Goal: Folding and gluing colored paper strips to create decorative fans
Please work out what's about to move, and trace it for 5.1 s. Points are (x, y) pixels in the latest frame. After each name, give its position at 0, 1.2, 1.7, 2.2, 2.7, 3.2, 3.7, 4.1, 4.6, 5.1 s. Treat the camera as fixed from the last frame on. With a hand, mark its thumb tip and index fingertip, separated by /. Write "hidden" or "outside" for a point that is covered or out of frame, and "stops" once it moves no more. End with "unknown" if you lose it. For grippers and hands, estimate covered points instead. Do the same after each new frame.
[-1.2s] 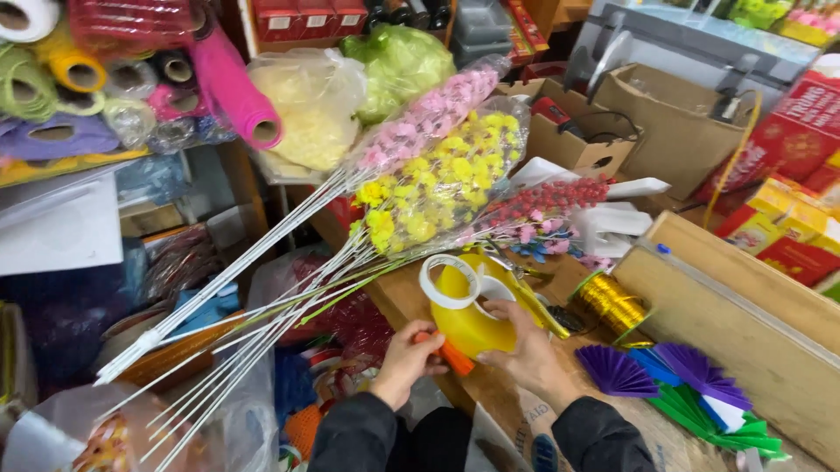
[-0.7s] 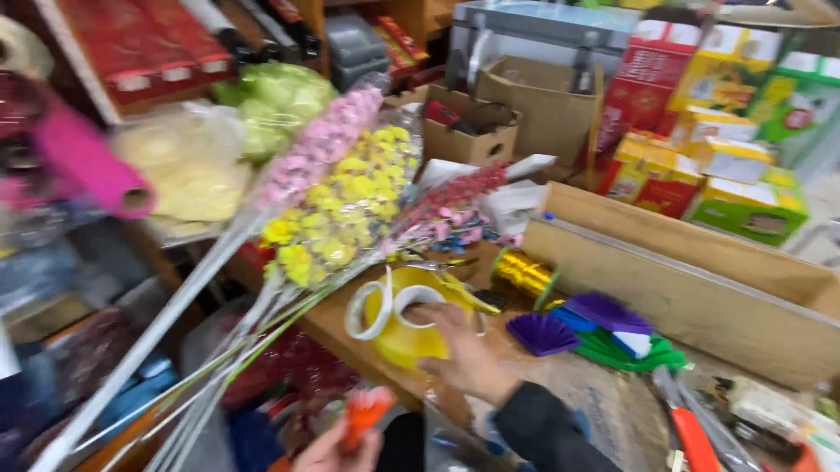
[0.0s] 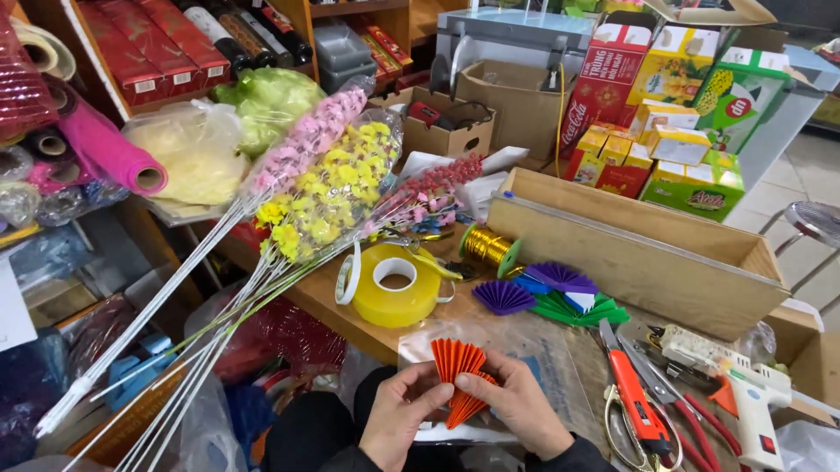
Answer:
orange paper fan: (457, 358) (469, 338) (479, 330) (510, 330) (510, 330) (510, 330) (499, 321) (497, 329) (520, 346) (472, 341)
orange paper fan: (466, 403) (508, 382) (525, 356) (500, 374) (484, 358) (472, 355) (435, 342) (438, 345) (438, 346) (418, 345)
left hand: (453, 384)/(453, 366) (450, 358)/(447, 358) (458, 339)/(441, 333) (485, 392)/(488, 377) (464, 373)/(466, 361) (451, 367)/(452, 364) (425, 358)/(424, 358) (434, 360)/(426, 364) (429, 360)/(429, 357) (429, 366)/(419, 352)
right hand: (458, 375)/(453, 373) (517, 355)/(509, 344) (533, 343)/(540, 331) (510, 374)/(506, 356) (513, 380)/(522, 356) (500, 381)/(497, 372) (483, 340)/(518, 306) (487, 348)/(510, 313) (532, 332)/(535, 319) (481, 367)/(480, 370)

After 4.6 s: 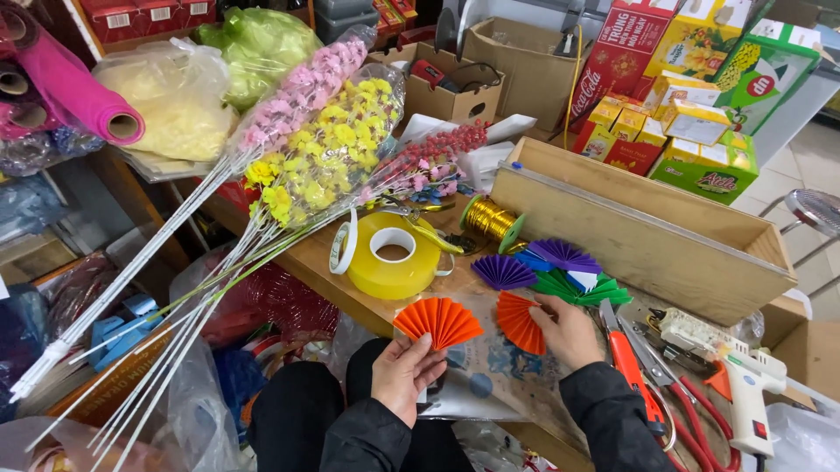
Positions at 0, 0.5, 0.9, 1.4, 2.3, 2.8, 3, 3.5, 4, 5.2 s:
orange paper fan: (520, 323) (473, 317) (452, 314) (441, 318) (424, 310) (429, 315) (435, 315) (462, 285) (454, 291) (454, 291)
orange paper fan: (437, 321) (416, 319) (411, 327) (410, 333) (399, 325) (405, 327) (411, 327) (440, 291) (433, 297) (433, 297)
purple paper fan: (564, 256) (564, 256) (564, 256) (564, 256) (548, 249) (500, 301) (513, 307) stops
blue paper fan: (533, 261) (533, 261) (533, 261) (533, 261) (533, 261) (533, 261) (532, 258) (509, 274) (504, 286) (504, 286)
blue and white paper fan: (583, 281) (583, 281) (583, 281) (583, 281) (583, 281) (583, 281) (583, 281) (583, 281) (573, 265) (505, 265)
green paper fan: (580, 291) (580, 291) (580, 291) (580, 291) (580, 291) (580, 291) (580, 291) (580, 291) (580, 291) (569, 236)
left hand: (428, 335)/(428, 332) (428, 341)/(417, 326) (429, 343)/(418, 332) (425, 337)/(421, 329) (407, 329)/(412, 327) (413, 330)/(423, 334) (419, 328)/(429, 333) (457, 289)/(447, 289) (417, 306)/(399, 306) (360, 344)/(345, 340)
right hand: (533, 309)/(537, 296) (481, 344)/(479, 347) (456, 337)/(446, 342) (470, 321)/(474, 312) (549, 270)/(569, 245) (511, 314)/(516, 288) (535, 274)/(544, 244) (527, 289)/(532, 270) (570, 274)/(580, 259) (578, 261)/(583, 253)

